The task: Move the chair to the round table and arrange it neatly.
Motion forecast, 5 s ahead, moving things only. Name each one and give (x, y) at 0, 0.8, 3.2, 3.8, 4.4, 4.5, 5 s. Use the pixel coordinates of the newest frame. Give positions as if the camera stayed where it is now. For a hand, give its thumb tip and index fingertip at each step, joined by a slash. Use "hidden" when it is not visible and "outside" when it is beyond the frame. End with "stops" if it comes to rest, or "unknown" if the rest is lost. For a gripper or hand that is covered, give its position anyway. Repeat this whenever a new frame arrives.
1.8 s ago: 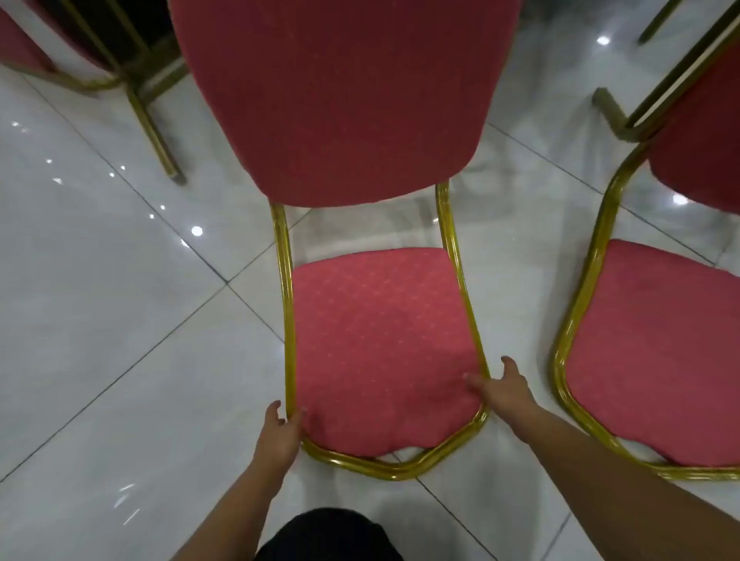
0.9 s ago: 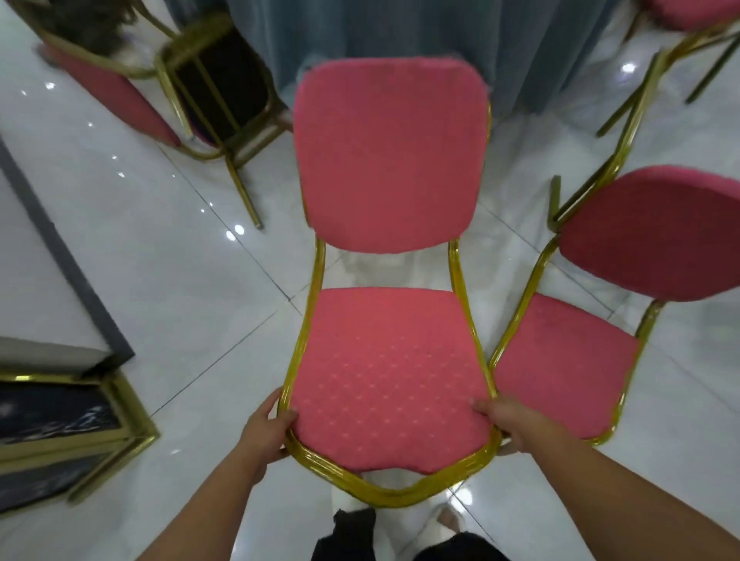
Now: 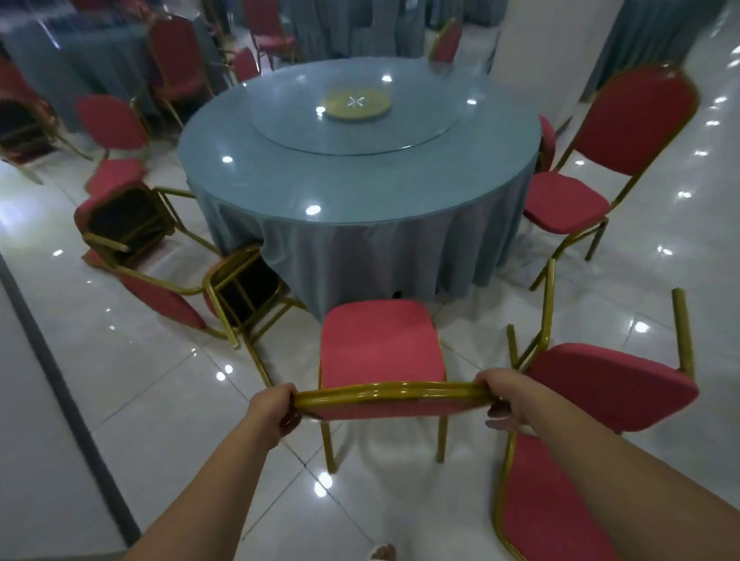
red chair with gold frame: (384, 370) (384, 376) (454, 356) stops
red chair with gold frame: (584, 422) (584, 422) (536, 413) (577, 393) (579, 348) (577, 344) (560, 338)
left hand: (294, 393)/(294, 400) (489, 390)/(480, 370) unknown
right hand: (472, 386)/(484, 397) (539, 434)/(543, 428) (604, 539)/(607, 555) (729, 531)/(731, 531) outside outside outside

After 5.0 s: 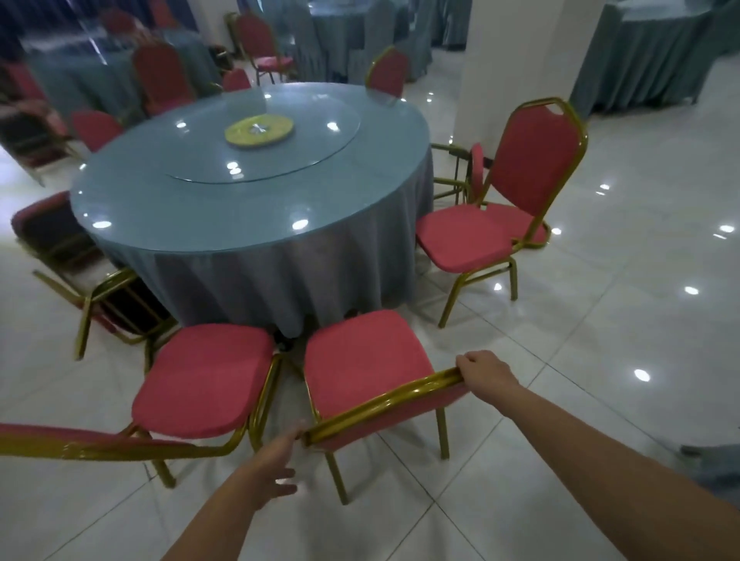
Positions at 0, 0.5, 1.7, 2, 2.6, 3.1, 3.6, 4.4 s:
left hand: (308, 419)/(296, 439) (413, 381)/(407, 353) (626, 240)/(611, 230) (652, 193)/(639, 187) (635, 145)/(619, 144) (597, 124)/(580, 127) (583, 115)/(563, 124) (619, 142)/(608, 153)
right hand: (458, 357)/(457, 377) (481, 416)/(496, 396) (692, 239)/(696, 238) (706, 185)/(711, 188) (678, 132)/(675, 138) (633, 101)/(629, 106) (600, 88)/(590, 94) (610, 116)/(598, 122)

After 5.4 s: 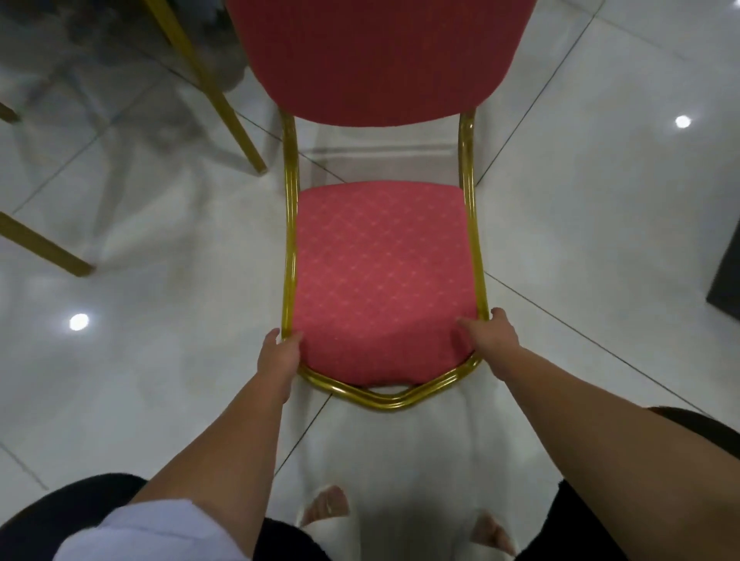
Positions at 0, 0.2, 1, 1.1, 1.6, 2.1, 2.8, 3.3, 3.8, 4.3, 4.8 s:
red chair with gold frame: (382, 162) (380, 159) (394, 125) (406, 100) outside outside outside outside hidden hidden hidden
left hand: (300, 329)/(281, 330) (301, 317)/(296, 322) (252, 340)/(253, 353) (217, 353)/(211, 353) unknown
right hand: (458, 323)/(486, 319) (454, 310)/(477, 318) (623, 334)/(625, 344) outside unknown

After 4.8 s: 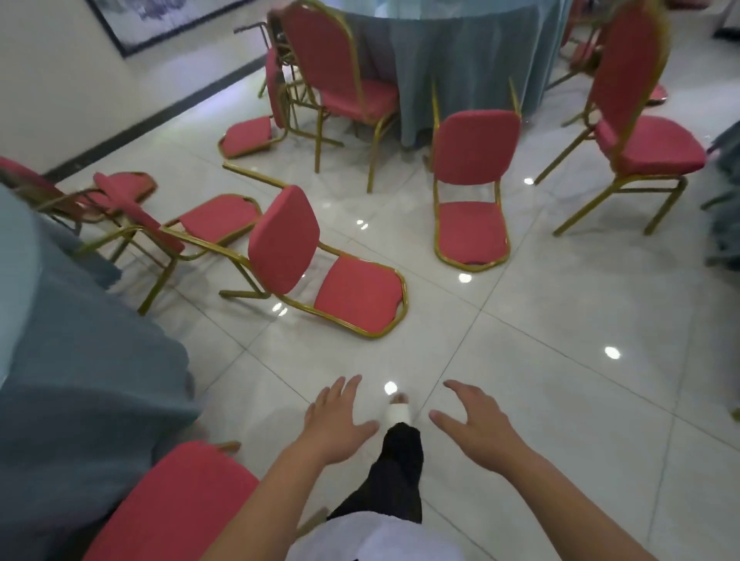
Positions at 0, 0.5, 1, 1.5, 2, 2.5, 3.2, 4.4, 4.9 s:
red chair with gold frame: (312, 264) (312, 264) (312, 264) (312, 264) (312, 264) (323, 268) (317, 266) (281, 188) (255, 158)
left hand: (377, 417)/(356, 371) (382, 233)/(362, 219) (400, 212)/(372, 224) (409, 245)/(390, 259) (391, 299)/(378, 313) (367, 316)/(360, 330) (362, 321)/(357, 329) (306, 204)/(319, 210) (252, 109)/(246, 128)
right hand: (432, 408)/(445, 378) (428, 209)/(435, 202) (423, 152)/(416, 153) (427, 192)/(421, 188) (401, 249)/(400, 243) (376, 271)/(382, 265) (375, 272)/(379, 270) (290, 121)/(301, 129) (266, 104)/(257, 116)

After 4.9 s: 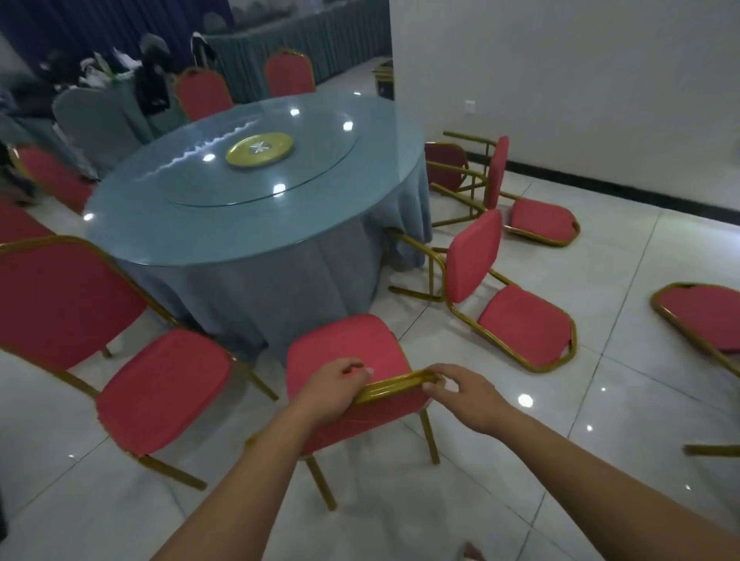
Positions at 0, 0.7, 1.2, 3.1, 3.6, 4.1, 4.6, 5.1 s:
red chair with gold frame: (353, 382) (338, 369) stops
red chair with gold frame: (486, 283) (486, 283) (486, 283) (486, 283) (479, 296) (481, 287) (509, 239) (524, 218)
left hand: (371, 368)/(366, 363) (568, 342)/(552, 324) (604, 251)/(586, 246) (536, 337)/(528, 345) (523, 360)/(517, 363) (523, 346)/(520, 351) (565, 282)/(553, 289) (571, 228)/(577, 226)
right hand: (424, 382)/(424, 370) (660, 344)/(664, 335) (668, 225)/(670, 225) (554, 292)/(552, 289) (544, 307)/(546, 306) (556, 298)/(558, 301) (599, 229)/(589, 228) (586, 159)/(586, 161)

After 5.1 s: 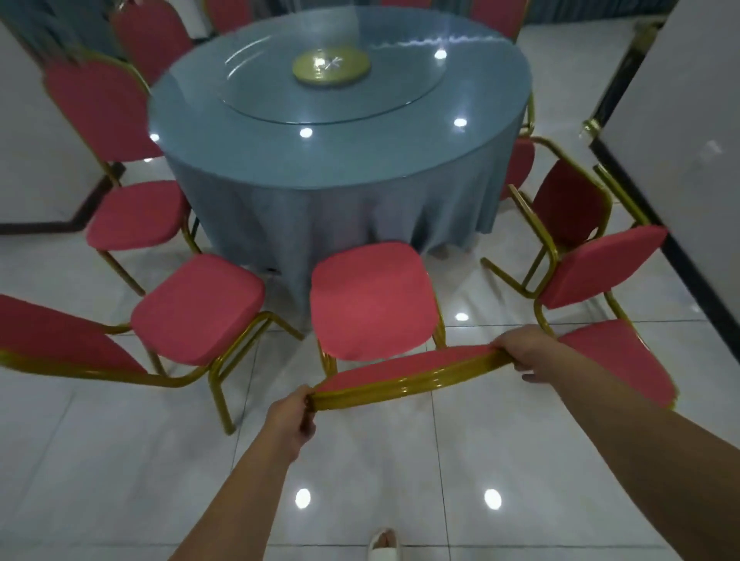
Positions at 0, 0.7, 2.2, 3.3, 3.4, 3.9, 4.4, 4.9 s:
red chair with gold frame: (382, 335) (388, 328) hidden (302, 353) stops
red chair with gold frame: (590, 301) (590, 301) (590, 301) (590, 301) (590, 301) (586, 315) (588, 309) (635, 276)
left hand: (312, 393)/(313, 399) (411, 324)/(395, 294) outside/(713, 266) (705, 410)/(675, 409) (676, 408)/(649, 408) (598, 392)/(580, 397) (590, 395)/(583, 396) (673, 358)/(662, 359)
right hand: (492, 344)/(502, 349) (511, 329)/(511, 315) outside outside (731, 371)/(726, 367) (660, 360)/(662, 372) (665, 365)/(661, 369) outside/(736, 309)

